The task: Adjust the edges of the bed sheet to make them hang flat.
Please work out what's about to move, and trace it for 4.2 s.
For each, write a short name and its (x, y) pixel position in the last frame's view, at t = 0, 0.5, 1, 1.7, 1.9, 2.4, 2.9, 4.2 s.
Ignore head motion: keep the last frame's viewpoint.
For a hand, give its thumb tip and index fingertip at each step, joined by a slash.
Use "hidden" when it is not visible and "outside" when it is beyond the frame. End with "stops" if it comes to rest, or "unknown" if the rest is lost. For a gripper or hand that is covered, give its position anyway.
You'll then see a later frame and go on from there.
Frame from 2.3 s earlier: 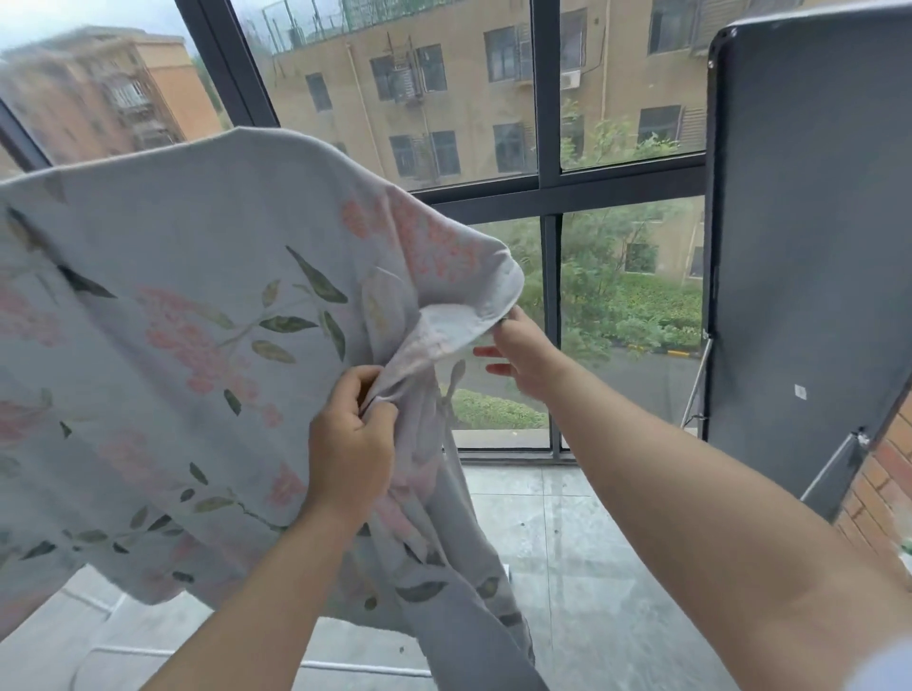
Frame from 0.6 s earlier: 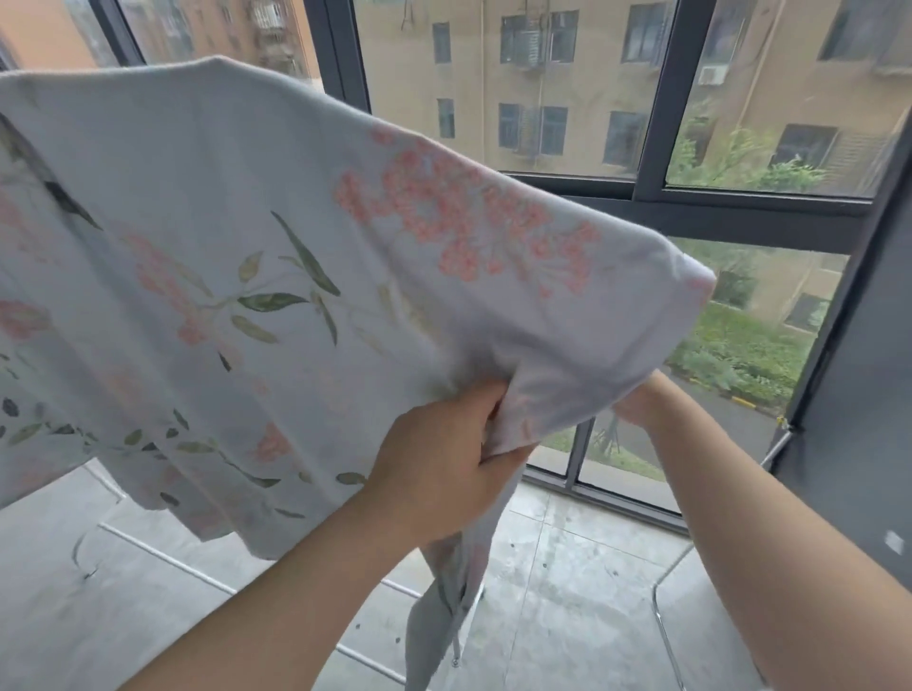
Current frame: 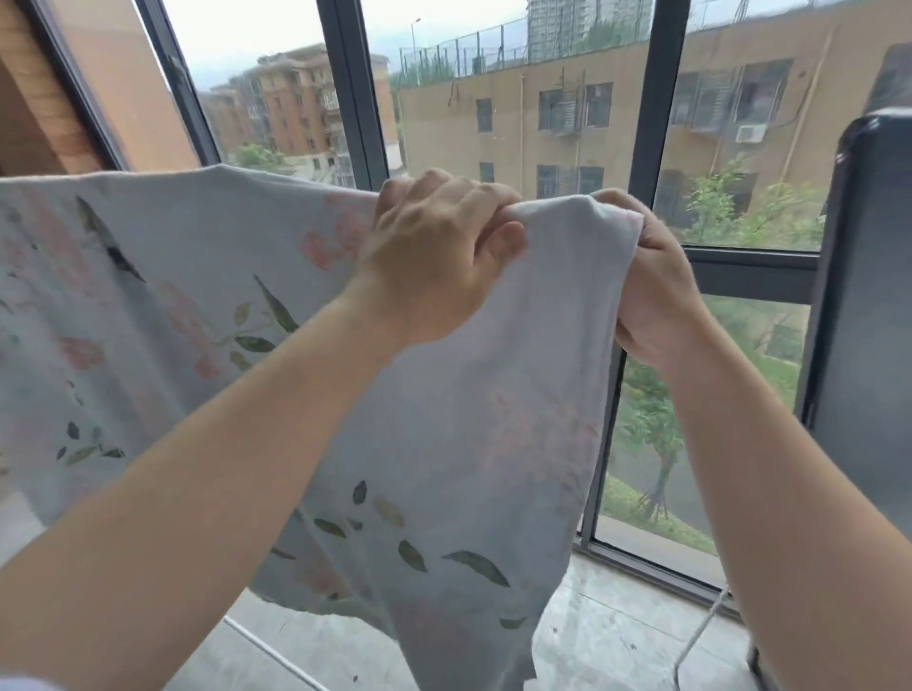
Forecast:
floral bed sheet: (356, 406) (270, 298) (228, 308) (126, 453) (126, 453) (126, 453) (44, 327) (82, 317)
left hand: (519, 222)/(512, 207) (640, 80)/(622, 123) (522, 192)/(518, 218) (91, 295)/(118, 274) outside outside outside outside
right hand: (565, 243)/(571, 232) (732, 117)/(755, 65) (646, 307)/(600, 306) (112, 351)/(101, 326) outside outside outside outside/(12, 196)

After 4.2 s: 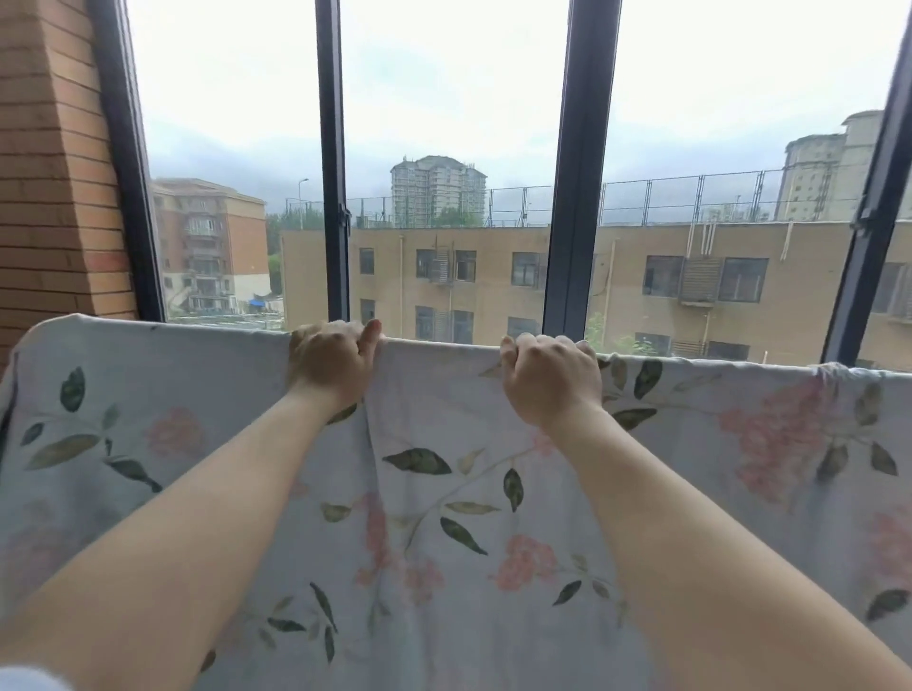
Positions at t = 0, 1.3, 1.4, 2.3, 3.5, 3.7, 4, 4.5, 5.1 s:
floral bed sheet: (456, 513) (318, 480) (320, 477) (308, 469) (338, 469) (371, 462) (415, 463) (525, 504) (591, 515)
left hand: (372, 320)/(359, 357) (165, 306)/(164, 341) (145, 305)/(151, 331) (25, 346)/(53, 340) (239, 315)/(221, 349) (238, 316)/(223, 349) (248, 314)/(243, 346) (496, 340)/(485, 379) (519, 331)/(511, 367)
right hand: (517, 338)/(527, 364) (297, 329)/(322, 348) (296, 329)/(322, 348) (297, 331)/(329, 343) (329, 324)/(355, 350) (427, 327)/(453, 364) (580, 332)/(582, 362) (584, 336)/(594, 371) (782, 347)/(779, 377)

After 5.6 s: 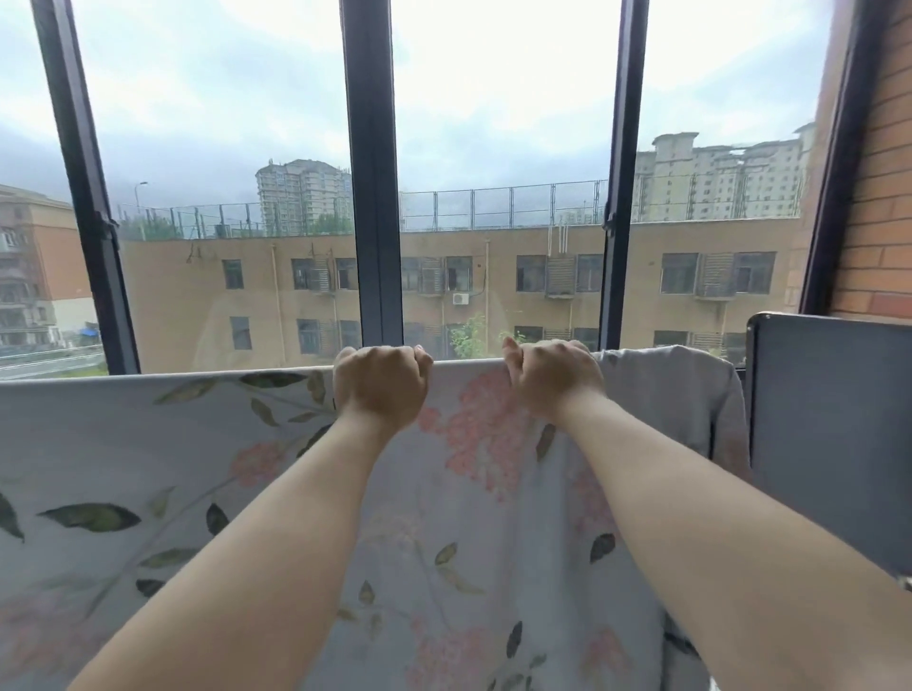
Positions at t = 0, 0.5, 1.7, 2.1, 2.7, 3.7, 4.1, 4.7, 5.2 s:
floral bed sheet: (413, 527) (459, 530) (580, 521) (582, 521) (488, 516) outside outside outside outside
left hand: (412, 346)/(398, 382) (449, 341)/(439, 376) (635, 350)/(621, 353) (643, 347)/(622, 358) (575, 580)/(590, 524) outside outside outside outside
right hand: (508, 339)/(522, 373) (600, 331)/(602, 361) (794, 414)/(770, 416) (797, 448)/(781, 438) (665, 571)/(651, 541) outside outside outside outside

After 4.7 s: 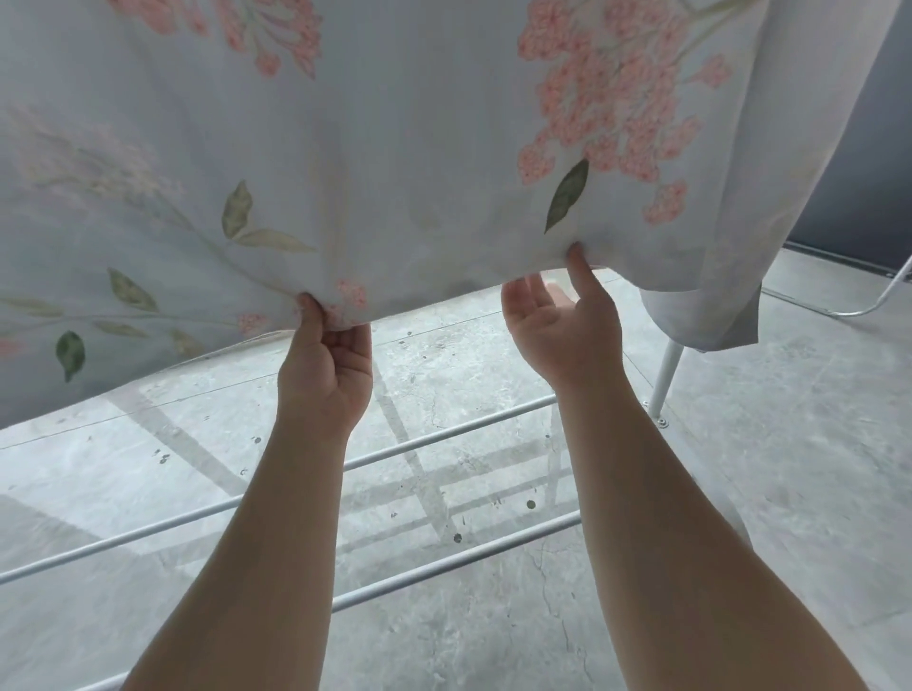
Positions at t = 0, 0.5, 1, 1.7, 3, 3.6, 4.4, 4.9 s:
floral bed sheet: (399, 164) (401, 158) (389, 157) (418, 137) (248, 175) (246, 180) (159, 199) outside
left hand: (314, 291)/(330, 280) (400, 298)/(392, 272) (369, 288)/(366, 277) (293, 279)/(295, 264) (192, 322)/(204, 310) (106, 336)/(110, 323) (96, 334)/(104, 327) outside
right hand: (555, 242)/(530, 258) (509, 229)/(468, 226) (555, 245)/(533, 230) (562, 242)/(550, 228) (378, 302)/(385, 289) (380, 279)/(391, 274) (238, 324)/(244, 314) (126, 384)/(129, 345)

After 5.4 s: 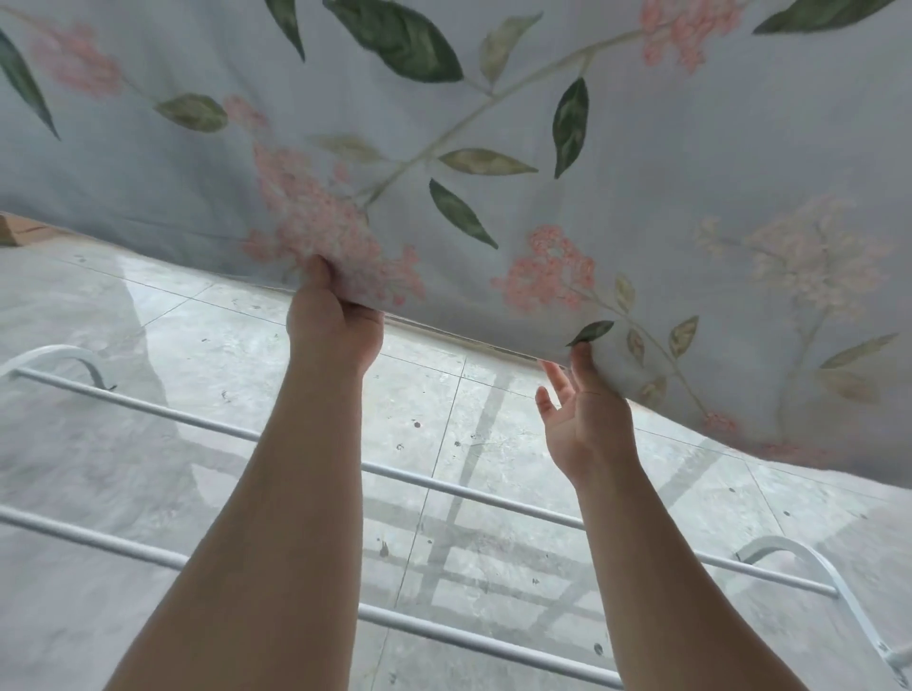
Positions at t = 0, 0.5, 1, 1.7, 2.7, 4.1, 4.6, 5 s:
floral bed sheet: (499, 185) (424, 181) (326, 182) (156, 66) (25, 54) hidden outside outside
left hand: (329, 249)/(342, 235) (316, 255)/(337, 249) (230, 253)/(254, 246) (72, 200)/(93, 195) outside unknown
right hand: (571, 339)/(580, 330) (440, 302)/(456, 291) (323, 288)/(366, 270) (301, 261)/(313, 260) (203, 184)/(230, 202) unknown

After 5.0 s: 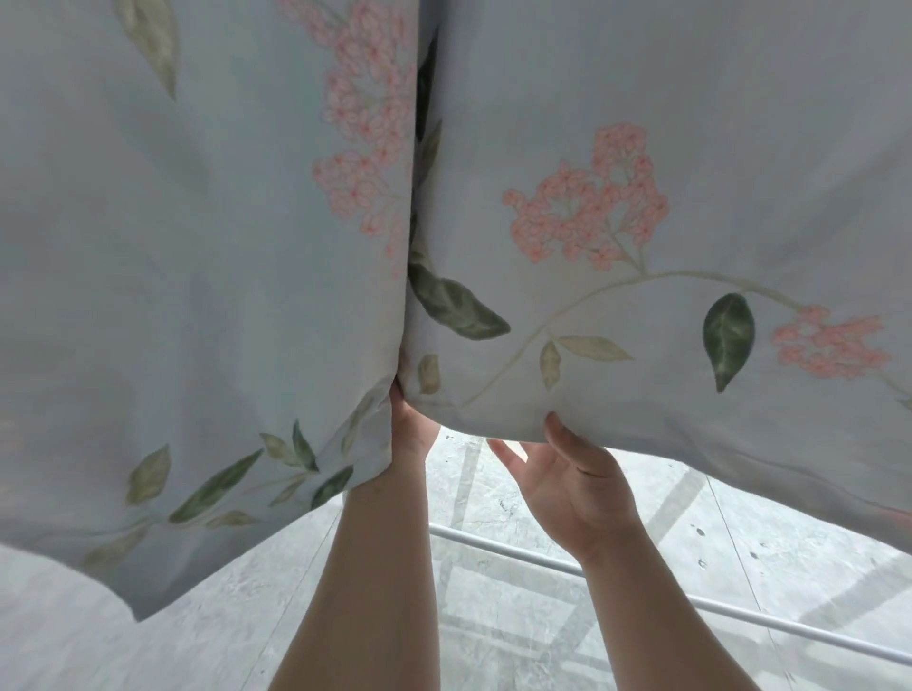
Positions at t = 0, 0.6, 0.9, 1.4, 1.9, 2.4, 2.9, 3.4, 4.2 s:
floral bed sheet: (456, 248) (422, 226) (428, 223) (425, 171) (487, 174) (564, 156) (495, 183) (363, 149) (350, 195)

